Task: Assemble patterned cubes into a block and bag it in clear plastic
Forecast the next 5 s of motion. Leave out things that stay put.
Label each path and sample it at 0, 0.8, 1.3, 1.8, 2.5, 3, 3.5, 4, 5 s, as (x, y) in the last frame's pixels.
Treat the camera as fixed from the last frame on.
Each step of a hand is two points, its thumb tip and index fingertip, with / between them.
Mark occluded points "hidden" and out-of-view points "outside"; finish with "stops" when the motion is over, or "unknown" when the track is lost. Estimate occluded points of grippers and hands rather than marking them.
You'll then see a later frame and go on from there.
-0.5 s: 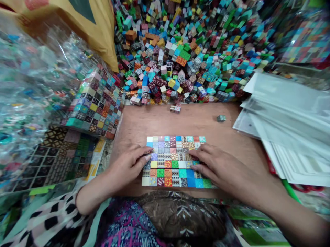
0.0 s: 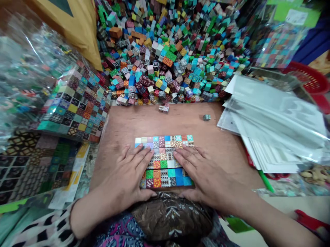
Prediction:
teal patterned cube: (207, 117) (207, 117) (206, 116) (181, 120) (172, 115) (171, 115) (170, 118) (168, 122) (202, 158)
pink patterned cube: (166, 109) (166, 109) (166, 109) (166, 108) (171, 121) (170, 121) (167, 118) stops
black-and-white patterned cube: (161, 108) (161, 108) (161, 108) (161, 107) (167, 120) (166, 121) (165, 119) (163, 120) (157, 138)
left hand: (154, 193)/(153, 153) (157, 188)/(160, 156) (153, 167)/(153, 142) (165, 113)/(162, 108) (167, 123)/(170, 115) (165, 124)/(170, 113) (159, 120)/(163, 112) (163, 125)/(168, 116) (161, 130)/(162, 126)
right hand: (181, 191)/(172, 156) (176, 191)/(167, 158) (207, 120)/(201, 118) (179, 124)/(175, 123) (173, 116)/(165, 113) (171, 118)/(163, 116) (174, 121)/(163, 115) (171, 127)/(161, 117) (202, 163)/(192, 149)

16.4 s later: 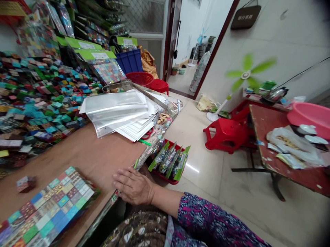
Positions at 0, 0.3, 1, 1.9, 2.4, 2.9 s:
right hand: (117, 196)/(113, 186) (134, 190)/(128, 179) (155, 127)/(164, 111) (156, 125)/(155, 117) (157, 123)/(157, 124) (160, 121)/(161, 124)

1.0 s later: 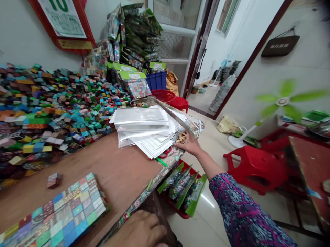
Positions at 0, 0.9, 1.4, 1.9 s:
left hand: (167, 243)/(166, 237) (185, 177)/(188, 167) (180, 165)/(182, 156) (180, 166)/(183, 152)
right hand: (173, 144)/(184, 129) (175, 142)/(174, 134) (176, 141)/(176, 141) (179, 138)/(179, 142)

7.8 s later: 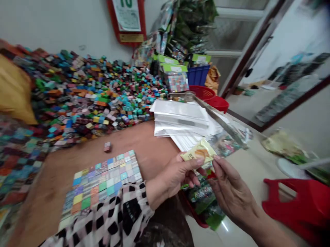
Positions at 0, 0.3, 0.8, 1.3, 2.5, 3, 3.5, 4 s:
yellow snack packet: (199, 154) (124, 134) (81, 130) (87, 123) (86, 118) (85, 117) (84, 119) (88, 124)
left hand: (208, 161)/(206, 162) (126, 134)/(135, 135) (79, 127)/(87, 125) (82, 122)/(85, 121) (85, 122)/(82, 121) (78, 117)/(74, 122) (75, 119)/(71, 123) (84, 120)/(85, 121)
right hand: (213, 179)/(217, 165) (149, 157)/(135, 140) (90, 116)/(89, 118) (85, 120)/(93, 124) (83, 117)/(91, 120) (84, 116)/(92, 120) (86, 109)/(94, 117) (84, 117)/(92, 120)

